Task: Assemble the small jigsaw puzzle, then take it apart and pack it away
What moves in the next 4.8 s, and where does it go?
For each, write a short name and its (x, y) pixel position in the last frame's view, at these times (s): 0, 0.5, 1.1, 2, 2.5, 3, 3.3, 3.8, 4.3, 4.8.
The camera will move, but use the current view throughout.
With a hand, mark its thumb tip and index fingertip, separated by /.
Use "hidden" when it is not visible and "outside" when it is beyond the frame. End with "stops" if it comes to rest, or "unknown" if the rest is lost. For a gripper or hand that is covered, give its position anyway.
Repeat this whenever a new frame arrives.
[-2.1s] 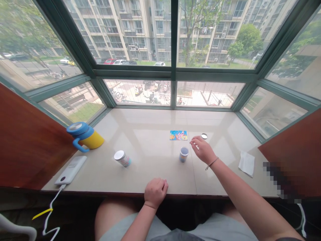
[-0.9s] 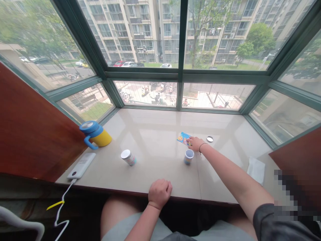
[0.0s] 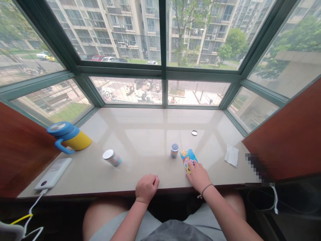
small colorful jigsaw puzzle: (190, 161) (186, 164) (177, 162) (174, 159) stops
small open puzzle canister: (175, 151) (175, 151) (153, 144) stops
left hand: (155, 177)/(154, 184) (176, 157)/(168, 144) (159, 144)/(152, 140) (169, 150)/(170, 149) (167, 149)/(168, 149) (167, 148)/(167, 149) (167, 148)/(167, 149) (169, 150)/(169, 148) (168, 151)/(167, 150) (170, 151)/(170, 151)
right hand: (188, 174)/(189, 163) (184, 177)/(184, 167) (178, 175)/(176, 168) (177, 170)/(175, 148) (177, 169)/(173, 149) (170, 172)/(170, 154) (167, 168)/(171, 153) (175, 153)/(173, 146) stops

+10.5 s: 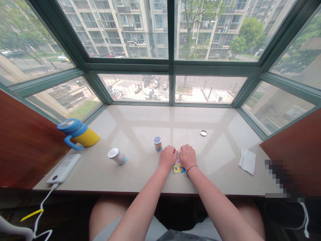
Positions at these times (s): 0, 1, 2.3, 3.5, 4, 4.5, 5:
right hand: (182, 150)/(182, 151) (181, 150)/(182, 151) (180, 152)/(181, 155) (174, 162)/(177, 152) (175, 156)/(177, 156) (176, 156)/(178, 158) (177, 155)/(178, 155)

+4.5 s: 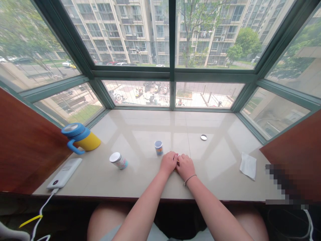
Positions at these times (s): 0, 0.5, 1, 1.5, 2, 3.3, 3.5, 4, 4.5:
small colorful jigsaw puzzle: (178, 163) (178, 164) (178, 163) (178, 163) (177, 163) (177, 165) (177, 165) (177, 166) (184, 169)
right hand: (177, 161)/(179, 162) (178, 160)/(179, 160) (177, 161)/(177, 153) (176, 162)/(177, 157) (176, 162)/(178, 163) (174, 164)/(177, 165) (175, 163)/(178, 165) (178, 161)/(179, 164) (195, 149)/(196, 152)

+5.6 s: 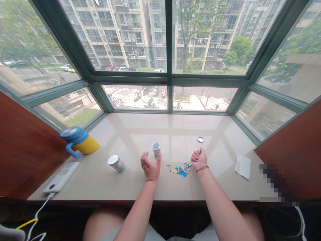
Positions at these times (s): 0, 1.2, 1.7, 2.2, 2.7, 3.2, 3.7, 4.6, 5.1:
small colorful jigsaw puzzle: (180, 170) (180, 170) (180, 170) (180, 170) (180, 170) (178, 168) (171, 167) hidden hidden
small open puzzle canister: (156, 150) (171, 151) (171, 150) (171, 151) (169, 148) (163, 147) (163, 149) stops
left hand: (159, 157)/(150, 152) (172, 154)/(170, 146) (172, 154)/(170, 147) (172, 154)/(170, 147) (170, 152)/(168, 145) (167, 150)/(160, 145) (161, 158)/(153, 154) (160, 161)/(160, 162) (167, 154)/(160, 149)
right hand: (200, 148)/(200, 153) (180, 132)/(176, 139) (182, 136)/(175, 141) (179, 138)/(173, 137) (184, 136)/(178, 133) (183, 166)/(191, 158) (167, 169)/(173, 156) (169, 161)/(172, 163) (170, 160)/(172, 165)

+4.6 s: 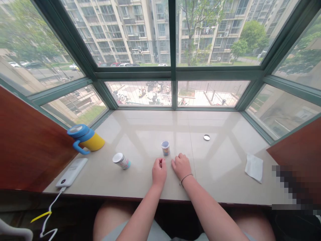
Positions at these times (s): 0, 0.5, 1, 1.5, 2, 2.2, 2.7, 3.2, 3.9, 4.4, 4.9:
small open puzzle canister: (166, 149) (166, 149) (168, 149) (168, 149) (169, 150) (177, 153) (176, 152) (176, 151) (170, 148) stops
left hand: (164, 160)/(165, 161) (171, 153)/(164, 147) (172, 153)/(167, 149) (172, 152)/(167, 149) (173, 154)/(169, 149) (176, 157)/(175, 149) (177, 157)/(175, 148) (176, 157)/(175, 148) (174, 153)/(171, 147) stops
right hand: (174, 160)/(176, 162) (175, 159)/(177, 164) (201, 147)/(201, 152) (195, 150)/(196, 148) (197, 146)/(198, 147) (197, 136)/(195, 141) (194, 132)/(190, 138) (195, 135)/(188, 140) (195, 138)/(187, 138) (177, 168)/(180, 161) (177, 164)/(178, 163)

